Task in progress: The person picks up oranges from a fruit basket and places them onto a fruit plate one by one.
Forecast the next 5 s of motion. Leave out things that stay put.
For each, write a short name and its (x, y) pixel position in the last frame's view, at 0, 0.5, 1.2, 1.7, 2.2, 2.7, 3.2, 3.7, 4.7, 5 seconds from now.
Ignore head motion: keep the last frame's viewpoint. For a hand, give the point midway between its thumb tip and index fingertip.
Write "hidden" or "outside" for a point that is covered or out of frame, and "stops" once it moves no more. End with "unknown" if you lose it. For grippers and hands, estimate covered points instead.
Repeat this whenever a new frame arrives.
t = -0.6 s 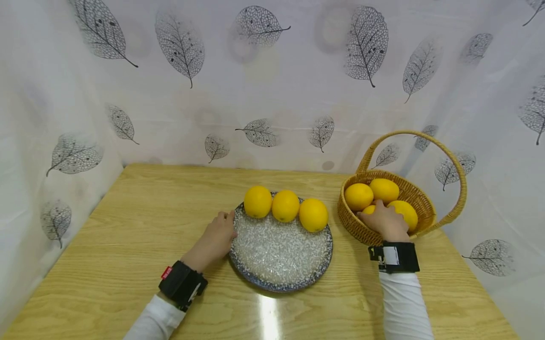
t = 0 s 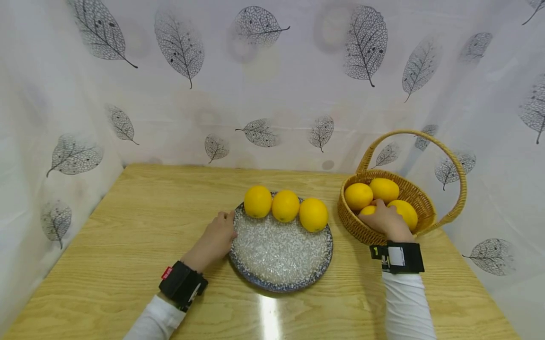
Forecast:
orange: (373, 219) (372, 219) (373, 218) (377, 214) (378, 211) (379, 208) (374, 205) (360, 201) (326, 198) (318, 198)
right hand: (369, 212) (367, 211) (369, 210) (375, 205) (376, 201) (376, 197) (371, 193) (358, 191) (322, 191) (314, 192)

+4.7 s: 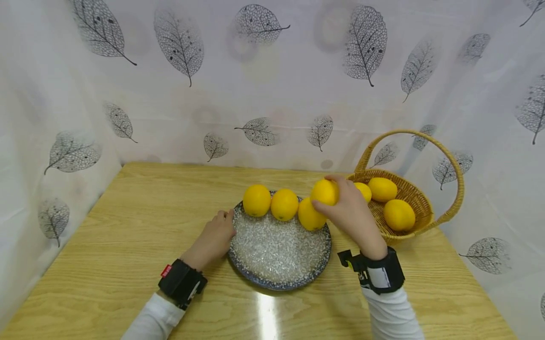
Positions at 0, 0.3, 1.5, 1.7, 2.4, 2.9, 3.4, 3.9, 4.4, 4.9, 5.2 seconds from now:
orange: (325, 196) (317, 197) (264, 218) (261, 221) (252, 228) stops
right hand: (321, 190) (313, 191) (256, 216) (253, 218) (243, 227) (246, 228) stops

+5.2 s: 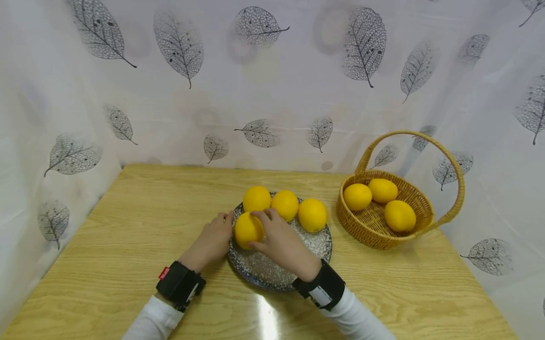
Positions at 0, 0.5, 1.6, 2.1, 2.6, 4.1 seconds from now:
right hand: (249, 229) (253, 228) (271, 211) (289, 200) (308, 192) (358, 188)

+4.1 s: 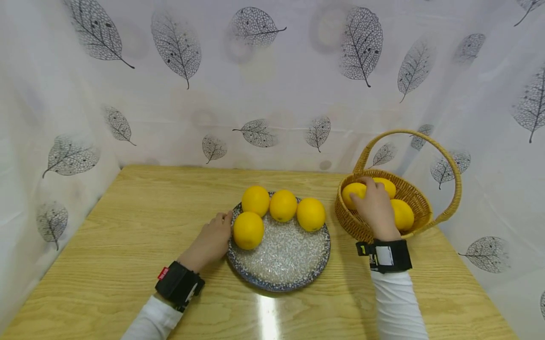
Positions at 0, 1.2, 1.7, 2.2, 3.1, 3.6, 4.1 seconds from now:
orange: (355, 195) (355, 196) (355, 198) (356, 204) (360, 206) (361, 203) (362, 201)

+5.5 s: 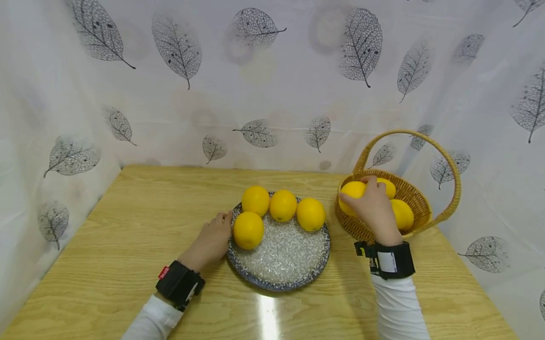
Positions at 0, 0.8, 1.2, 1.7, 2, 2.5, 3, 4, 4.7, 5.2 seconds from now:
orange: (353, 198) (342, 199) (337, 200) (331, 202) (325, 203) (316, 206) (309, 208) (290, 220) (281, 227) (276, 232)
right hand: (352, 188) (339, 190) (335, 191) (327, 193) (322, 194) (313, 197) (304, 202) (284, 212) (273, 221) (268, 226)

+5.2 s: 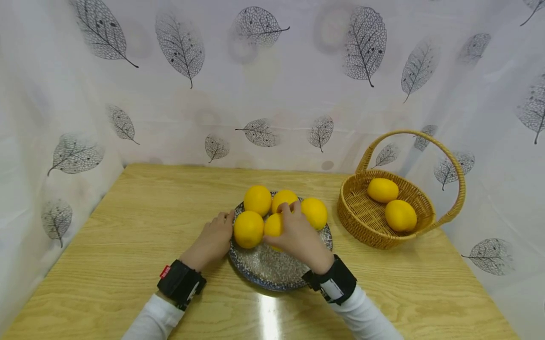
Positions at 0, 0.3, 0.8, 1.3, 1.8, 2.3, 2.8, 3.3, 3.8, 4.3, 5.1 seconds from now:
right hand: (270, 226) (270, 227) (269, 229) (270, 227) (271, 227) (272, 223) (290, 205) (315, 191) (330, 183) (349, 179) (376, 177)

